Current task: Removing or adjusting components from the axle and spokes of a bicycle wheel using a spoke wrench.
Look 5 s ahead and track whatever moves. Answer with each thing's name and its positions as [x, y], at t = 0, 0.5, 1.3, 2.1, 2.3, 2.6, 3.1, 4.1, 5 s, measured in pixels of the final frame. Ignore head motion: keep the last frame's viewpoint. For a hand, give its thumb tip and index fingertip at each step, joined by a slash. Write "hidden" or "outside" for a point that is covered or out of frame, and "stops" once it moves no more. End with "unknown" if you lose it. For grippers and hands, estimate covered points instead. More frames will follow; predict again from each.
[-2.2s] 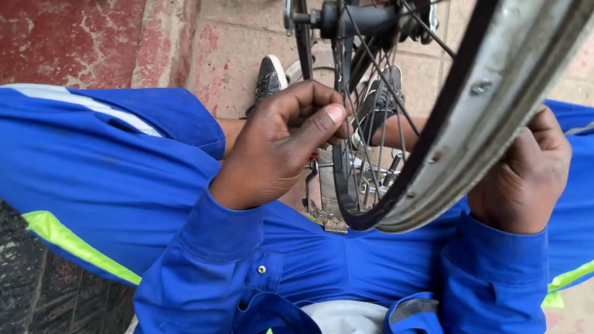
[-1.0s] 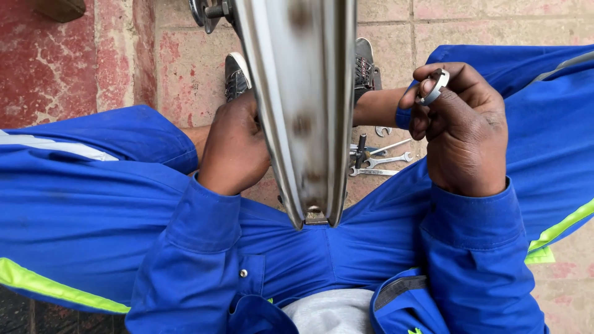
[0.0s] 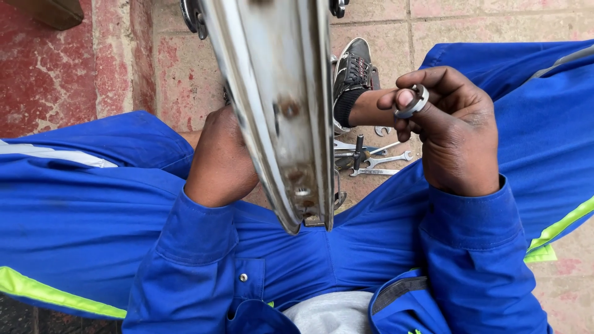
spoked bicycle wheel: [280, 83] [325, 70] [307, 49] [291, 52] [290, 50] [291, 48] [289, 47] [279, 47] [312, 36]
ring-shaped metal spoke wrench: [412, 101] [378, 118] [336, 140] [338, 134] [335, 146] [338, 147] [333, 144] [320, 150] [324, 143]
left hand: [291, 171]/[288, 114] [288, 133]/[291, 132] [280, 125]/[287, 128] [277, 123]/[288, 127] [283, 121]/[287, 128] [284, 122]/[287, 130] [284, 123]/[287, 129] [279, 124]/[287, 130] [291, 121]/[292, 122]
right hand: [405, 95]/[406, 83] [365, 128]/[369, 111] [334, 140]/[331, 128] [343, 141]/[338, 124] [342, 131]/[333, 122] [342, 140]/[334, 129] [336, 147]/[325, 123] [321, 146]/[335, 149] [326, 139]/[322, 127]

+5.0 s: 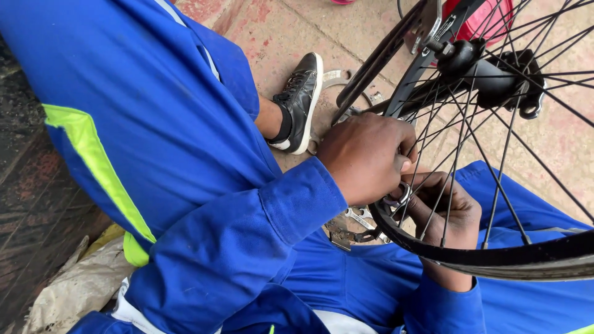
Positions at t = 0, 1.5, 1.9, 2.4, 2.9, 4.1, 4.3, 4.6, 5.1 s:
spoked bicycle wheel: [487, 128] [495, 122] [493, 122] [490, 119] [488, 119] stops
ring-shaped metal spoke wrench: [399, 195] [393, 199] [404, 205] [407, 213] [397, 208] [394, 190] [393, 192] [388, 196] [389, 196]
left hand: [403, 165]/[402, 165] [385, 176]/[397, 164] [401, 216]/[411, 183] [409, 215]/[405, 188] [397, 198]/[410, 180] [396, 163]/[393, 150] [398, 163]/[394, 156] [397, 164]/[391, 162] [397, 163]/[391, 161]
right hand: [403, 193]/[408, 182] [394, 205]/[393, 179] [405, 204]/[405, 193] [423, 228]/[413, 197] [410, 217]/[408, 188] [404, 203]/[408, 177] [401, 200]/[401, 176] stops

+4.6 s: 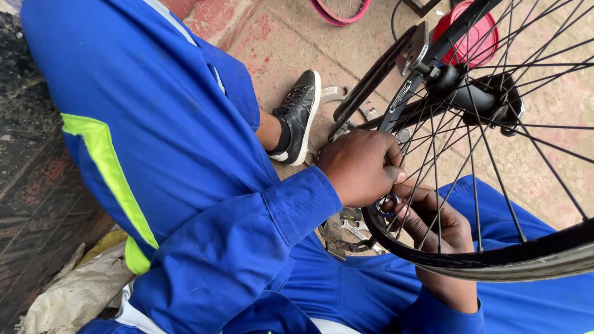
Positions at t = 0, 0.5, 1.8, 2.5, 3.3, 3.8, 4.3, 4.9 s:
spoked bicycle wheel: [478, 132] [477, 131] [480, 129] [486, 125] [492, 129] [485, 130] [500, 137] [485, 167]
ring-shaped metal spoke wrench: [387, 204] [388, 205] [386, 206] [385, 206] [395, 211] [384, 209] [394, 222] [392, 220]
left hand: [396, 174]/[390, 172] [396, 173]/[390, 171] [399, 174]/[390, 176] [399, 171]/[394, 174] [398, 196]/[388, 193] [375, 207]/[397, 188] [393, 215]/[401, 191] [384, 221]/[405, 204]
right hand: [399, 210]/[397, 187] [402, 211]/[398, 189] [398, 217]/[398, 198] [395, 218]/[395, 203] [392, 207]/[407, 215] [399, 226]/[391, 216] [401, 224]/[393, 223] [432, 225]/[436, 193]

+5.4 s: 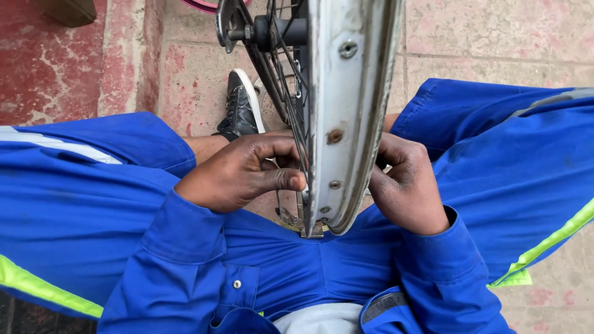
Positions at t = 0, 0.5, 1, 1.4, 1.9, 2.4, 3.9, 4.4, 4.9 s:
spoked bicycle wheel: [342, 97] [358, 72] [365, 65] [358, 64] [361, 62] [360, 60] [307, 80] [306, 86] [339, 71]
ring-shaped metal spoke wrench: [304, 188] [318, 174] [312, 178] [299, 176] [306, 169] [301, 176] [365, 129] [369, 129] [365, 121]
left hand: [306, 183]/[308, 178] [311, 165]/[304, 168] [309, 163]/[306, 163] [298, 137]/[303, 148] [295, 137]/[300, 147] [296, 136]/[301, 148] [287, 140]/[294, 162] [284, 122]/[285, 129] [268, 117]/[279, 103]
right hand: [361, 164]/[352, 161] [325, 180]/[332, 172] [309, 180]/[328, 177] [300, 189]/[311, 171] [312, 178]/[319, 171] [309, 188]/[315, 179] [373, 131]/[366, 136] [373, 131]/[368, 136] [371, 129]/[385, 134]

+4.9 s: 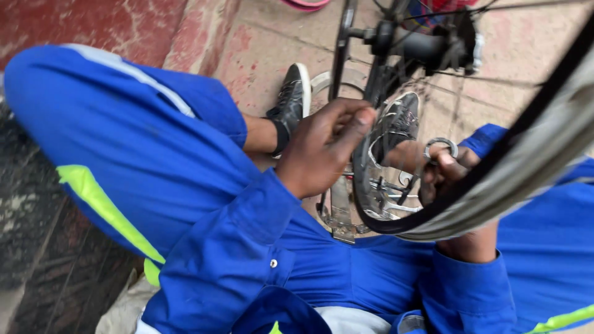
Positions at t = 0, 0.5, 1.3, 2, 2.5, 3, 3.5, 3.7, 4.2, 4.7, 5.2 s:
spoked bicycle wheel: [455, 97] [392, 104] [395, 105] [417, 99] [422, 97] [418, 99] [409, 101] [407, 102] [426, 95] [421, 98] [415, 100]
ring-shaped metal spoke wrench: [441, 150] [443, 148] [437, 149] [435, 149] [438, 148] [440, 150] [444, 150] [447, 151] [446, 159] [430, 170] [388, 180]
left hand: [367, 121]/[372, 112] [343, 107]/[360, 127] [365, 137]/[362, 117] [357, 130]/[355, 128] [357, 134]/[368, 138] [351, 121]/[352, 129] [360, 125]/[357, 139] [371, 134]/[373, 136] [357, 137]/[365, 108] [366, 155]/[371, 138] [368, 162]/[378, 160]
right hand: [445, 160]/[459, 168] [452, 155]/[446, 150] [450, 155]/[438, 153] [445, 155]/[436, 154] [449, 156]/[443, 151] [448, 155]/[441, 154] [452, 157]/[445, 152] [453, 163]/[447, 147] [446, 158]/[438, 136] [429, 164]/[432, 139] [393, 173]/[398, 164]

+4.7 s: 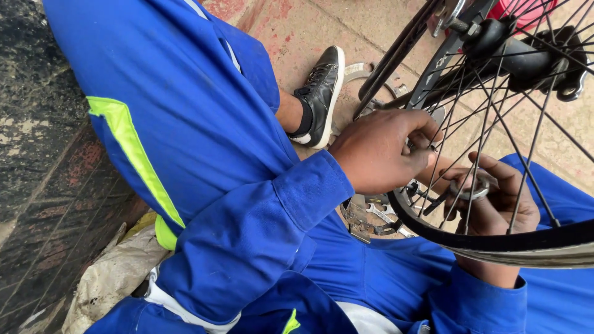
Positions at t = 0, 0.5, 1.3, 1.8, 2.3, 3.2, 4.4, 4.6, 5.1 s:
spoked bicycle wheel: [506, 113] [503, 114] [492, 115] [495, 114] [496, 114] [512, 111] [516, 133] [517, 134] [515, 123]
ring-shaped metal spoke wrench: [470, 188] [424, 187] [423, 189] [422, 188] [418, 186] [421, 187] hidden hidden hidden
left hand: [422, 157]/[429, 141] [425, 165]/[433, 166] [421, 165]/[434, 173] [417, 164]/[434, 169] [422, 167]/[434, 170] [435, 172]/[413, 167] [423, 172]/[400, 178] [422, 166]/[407, 172] [420, 168]/[421, 154]
right hand: [470, 182]/[481, 158] [433, 182]/[439, 174] [438, 185]/[443, 184] [427, 183]/[436, 190] [416, 192]/[424, 176] [432, 200]/[475, 192] [408, 184]/[418, 185] [410, 178]/[417, 180] [413, 188]/[419, 174]

